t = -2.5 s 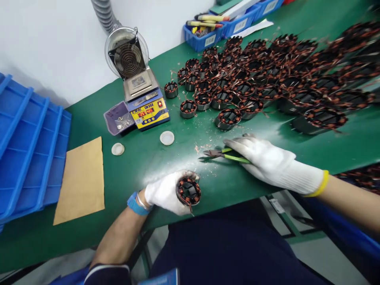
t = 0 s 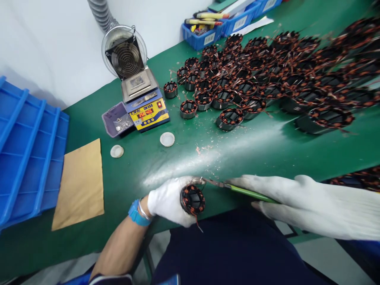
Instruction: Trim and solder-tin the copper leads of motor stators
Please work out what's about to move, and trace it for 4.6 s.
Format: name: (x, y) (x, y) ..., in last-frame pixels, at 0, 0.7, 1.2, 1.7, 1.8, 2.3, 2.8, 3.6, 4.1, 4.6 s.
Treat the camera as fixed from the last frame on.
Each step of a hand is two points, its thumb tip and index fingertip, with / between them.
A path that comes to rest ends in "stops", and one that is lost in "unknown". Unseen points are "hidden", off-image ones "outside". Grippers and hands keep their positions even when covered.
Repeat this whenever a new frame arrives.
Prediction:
green-handled cutting pliers: (237, 188) (237, 189) (229, 183) (228, 181) (226, 169) (232, 157) (232, 157) (231, 166) (230, 171) (214, 184)
copper-wound motor stator: (192, 199) (194, 201) (193, 201) (193, 201) (192, 197) (225, 185) (244, 184) (167, 169) (175, 177) (177, 180)
right hand: (251, 198)/(224, 182) (247, 198)/(226, 182) (243, 190)/(219, 175) (235, 184)/(218, 176) (232, 174)/(224, 162) (234, 196)/(218, 183) (256, 197)/(231, 178) unknown

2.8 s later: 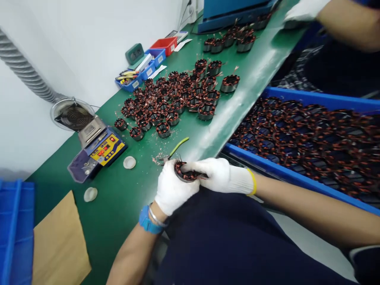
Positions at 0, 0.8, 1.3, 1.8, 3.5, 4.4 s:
green-handled cutting pliers: (172, 156) (174, 162) (175, 166) (171, 181) (175, 177) (177, 175)
copper-wound motor stator: (186, 171) (137, 188) (145, 191) (146, 193) (148, 195) (151, 196)
left hand: (196, 178)/(184, 165) (149, 186)/(129, 186) (152, 191)/(138, 184) (146, 196)/(136, 184) (143, 197)/(142, 187) (154, 196)/(142, 185)

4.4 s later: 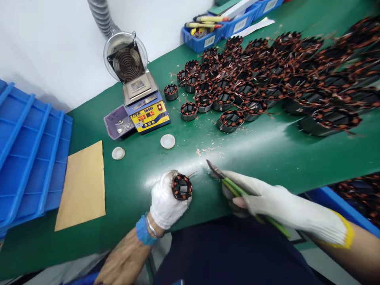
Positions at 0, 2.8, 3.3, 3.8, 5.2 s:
green-handled cutting pliers: (233, 187) (224, 197) (222, 198) (229, 190) (222, 200)
copper-wound motor stator: (182, 188) (194, 197) (190, 197) (187, 197) (190, 197)
left hand: (182, 188)/(177, 172) (214, 207)/(206, 193) unknown
right hand: (225, 198)/(207, 181) (212, 182)/(198, 173) (209, 188)/(194, 177) (215, 182)/(198, 170) (217, 185)/(198, 173)

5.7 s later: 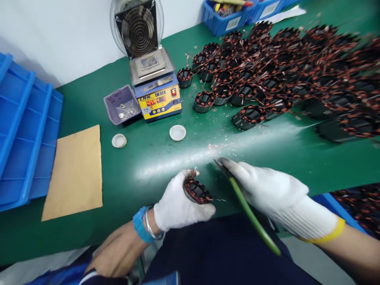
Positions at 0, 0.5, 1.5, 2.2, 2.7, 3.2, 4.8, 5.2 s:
green-handled cutting pliers: (237, 186) (234, 175) (238, 171) stops
copper-wound motor stator: (198, 192) (195, 189) (212, 164) (186, 127) (162, 51) (170, 36) outside hidden
right hand: (240, 174)/(220, 159) (243, 172)/(229, 159) (203, 179)/(196, 143) (194, 118)/(184, 121) (163, 64)/(156, 43) (168, 62)/(166, 30) outside outside

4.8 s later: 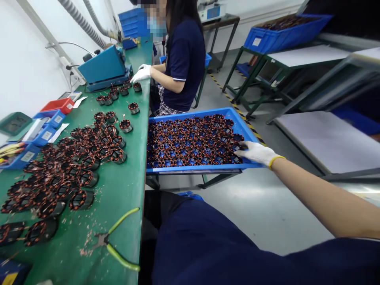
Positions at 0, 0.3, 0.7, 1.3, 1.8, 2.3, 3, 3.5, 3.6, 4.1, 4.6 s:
copper-wound motor stator: (81, 199) (81, 199) (83, 199) outside outside outside outside outside outside outside outside
right hand: (230, 147)/(236, 147) (172, 154)/(170, 135) (98, 202)/(69, 197) outside/(56, 279) outside outside outside outside outside outside outside

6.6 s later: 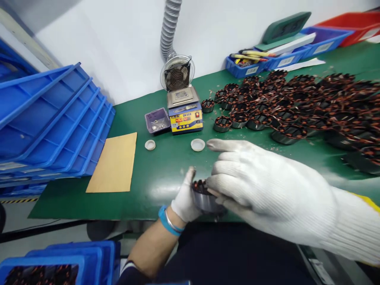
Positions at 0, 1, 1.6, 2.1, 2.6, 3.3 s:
copper-wound motor stator: (207, 196) (198, 187) (207, 192) (205, 193) (206, 180) (198, 182)
left hand: (200, 168)/(210, 184) (197, 191)/(200, 173) (176, 171)/(179, 184) unknown
right hand: (213, 180)/(215, 192) (220, 163)/(220, 161) (208, 174)/(210, 183) (215, 178)/(216, 190) (218, 171)/(217, 180) (228, 158)/(229, 155)

